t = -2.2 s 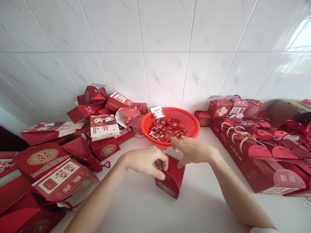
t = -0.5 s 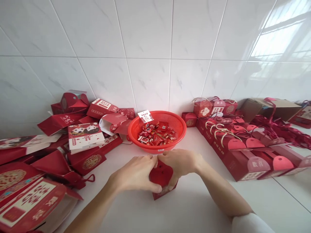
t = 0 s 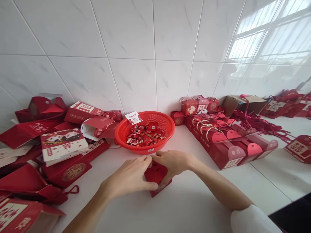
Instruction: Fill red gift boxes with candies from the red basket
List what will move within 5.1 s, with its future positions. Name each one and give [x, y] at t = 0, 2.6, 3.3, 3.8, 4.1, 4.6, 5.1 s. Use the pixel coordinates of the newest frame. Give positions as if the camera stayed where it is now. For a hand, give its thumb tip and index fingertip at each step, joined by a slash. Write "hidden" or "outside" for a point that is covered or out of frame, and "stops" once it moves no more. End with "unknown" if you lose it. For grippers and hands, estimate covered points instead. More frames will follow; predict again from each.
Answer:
red gift box with white label: [97, 128] [97, 128] [100, 126] [136, 128] [167, 189] [164, 174] [157, 178]
left hand: [156, 185]/[152, 173] [144, 146]/[147, 142] [99, 123]/[101, 121] [123, 127]/[133, 127] [162, 190]/[167, 194] [183, 170]/[177, 168] [138, 136]/[137, 137]
right hand: [161, 191]/[152, 165] [213, 181]/[199, 161] [169, 195]/[159, 197] [164, 171]/[164, 175] [171, 151]/[173, 157] [171, 152]/[171, 150] [165, 129]/[165, 131]

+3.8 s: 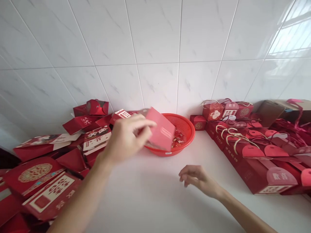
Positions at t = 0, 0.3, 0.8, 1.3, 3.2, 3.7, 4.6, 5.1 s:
red gift box with white label: [158, 129] [184, 198] [181, 180] [174, 181] stops
handful of red wrapped candies: hidden hidden hidden hidden [174, 126] [178, 126] [182, 122] [182, 122]
left hand: [147, 128]/[156, 128] [179, 197]/[184, 203] [205, 183]/[197, 178] [157, 137]/[157, 137] [164, 141]/[167, 142] [168, 127]/[172, 126] [173, 142]/[180, 139] [172, 149]/[175, 143]
right hand: [182, 178]/[181, 181] [190, 158]/[192, 165] [191, 159]/[190, 156] [185, 133]/[186, 135] [174, 125]/[174, 126] [176, 122]/[177, 122] [185, 119]/[186, 121] [183, 121]/[184, 121]

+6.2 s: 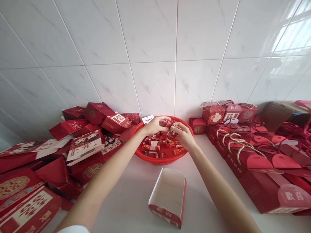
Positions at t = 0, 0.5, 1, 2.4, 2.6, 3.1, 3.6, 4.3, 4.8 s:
red gift box with white label: [168, 197] [168, 197] [168, 197] [168, 197] [168, 197] [169, 190] [167, 190] [167, 190] [166, 193]
handful of red wrapped candies: [172, 127] [176, 128] [177, 128] [183, 128] [183, 133] [165, 161] [169, 168] [165, 191] [164, 195]
few red wrapped candies: hidden hidden [168, 137] [167, 178] [171, 207] [171, 207] [171, 207] hidden hidden
left hand: [170, 131]/[172, 122] [158, 145]/[164, 141] [167, 137]/[164, 141] [166, 185]/[184, 181] [166, 187]/[176, 182] [160, 194]/[166, 175] [155, 203]/[165, 170] [154, 204]/[165, 171] [154, 205]/[168, 170]
right hand: [172, 126]/[174, 127] [177, 122]/[179, 126] [179, 122]/[180, 125] [185, 118]/[189, 124] [183, 125]/[186, 129] [164, 160]/[167, 157] [164, 176]/[164, 178] [168, 176]/[163, 181] [178, 184]/[168, 180]

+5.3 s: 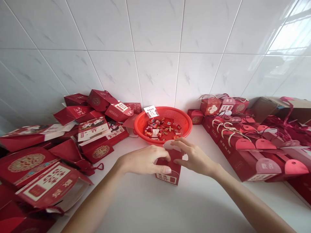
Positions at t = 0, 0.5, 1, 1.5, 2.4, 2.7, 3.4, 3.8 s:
red gift box with white label: [169, 166] [169, 166] [170, 167] [177, 163] [259, 198] outside [310, 194] outside
left hand: [173, 171]/[171, 167] [164, 160]/[165, 156] [171, 172]/[173, 162] [185, 162]/[178, 153] [196, 189]/[196, 169] [189, 179]/[189, 163] [185, 176]/[187, 162] [184, 155]/[188, 143]
right hand: [176, 159]/[168, 147] [178, 153]/[175, 149] [174, 163]/[172, 160] [183, 164]/[181, 153] [255, 201]/[259, 182] outside [298, 186]/outside [249, 172]/[259, 158]

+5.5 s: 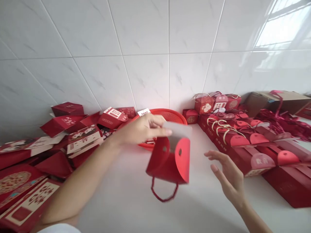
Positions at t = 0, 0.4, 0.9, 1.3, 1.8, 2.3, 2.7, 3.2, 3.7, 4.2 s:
red gift box with rope handle: [170, 155] [181, 173] [180, 176] [181, 179] [178, 178] [182, 184] [182, 183] [174, 176] [168, 175] [163, 172]
left hand: [172, 132]/[161, 138] [182, 154]/[178, 160] [164, 159]/[173, 162] [165, 174]/[173, 152] [163, 176]/[176, 160] [172, 166]/[183, 154] [171, 168]/[177, 157] [178, 182]/[170, 155] [160, 164]/[164, 150] [153, 156]/[156, 149]
right hand: [213, 164]/[209, 154] [185, 180]/[187, 174] [196, 165]/[187, 157] [198, 171]/[185, 156] [193, 167]/[185, 155] [198, 180]/[190, 187] [192, 202]/[180, 164] [184, 185]/[180, 152] [179, 183]/[181, 151] [184, 183]/[184, 152]

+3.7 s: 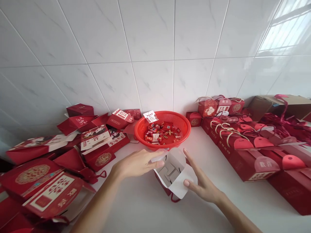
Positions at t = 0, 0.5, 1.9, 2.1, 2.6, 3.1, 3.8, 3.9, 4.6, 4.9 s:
handful of red wrapped candies: hidden hidden hidden hidden [170, 132] [169, 133] [174, 121] [172, 121] [175, 123] [175, 124]
left hand: [165, 162]/[168, 149] [159, 154]/[161, 148] [159, 138]/[160, 137] [160, 141]/[160, 138] [169, 138]/[172, 136] [168, 138]/[168, 137] [178, 121]/[177, 121] [175, 120]/[175, 119] [166, 129]/[165, 128] [166, 123]/[166, 120]
right hand: [183, 181]/[184, 150] [187, 181]/[187, 152] [191, 172]/[189, 151] [189, 171]/[188, 151] [188, 172]/[187, 152] [189, 169]/[187, 151] [174, 113]/[172, 114] [173, 114]/[170, 116] [174, 117]/[174, 117] [176, 117]/[176, 118]

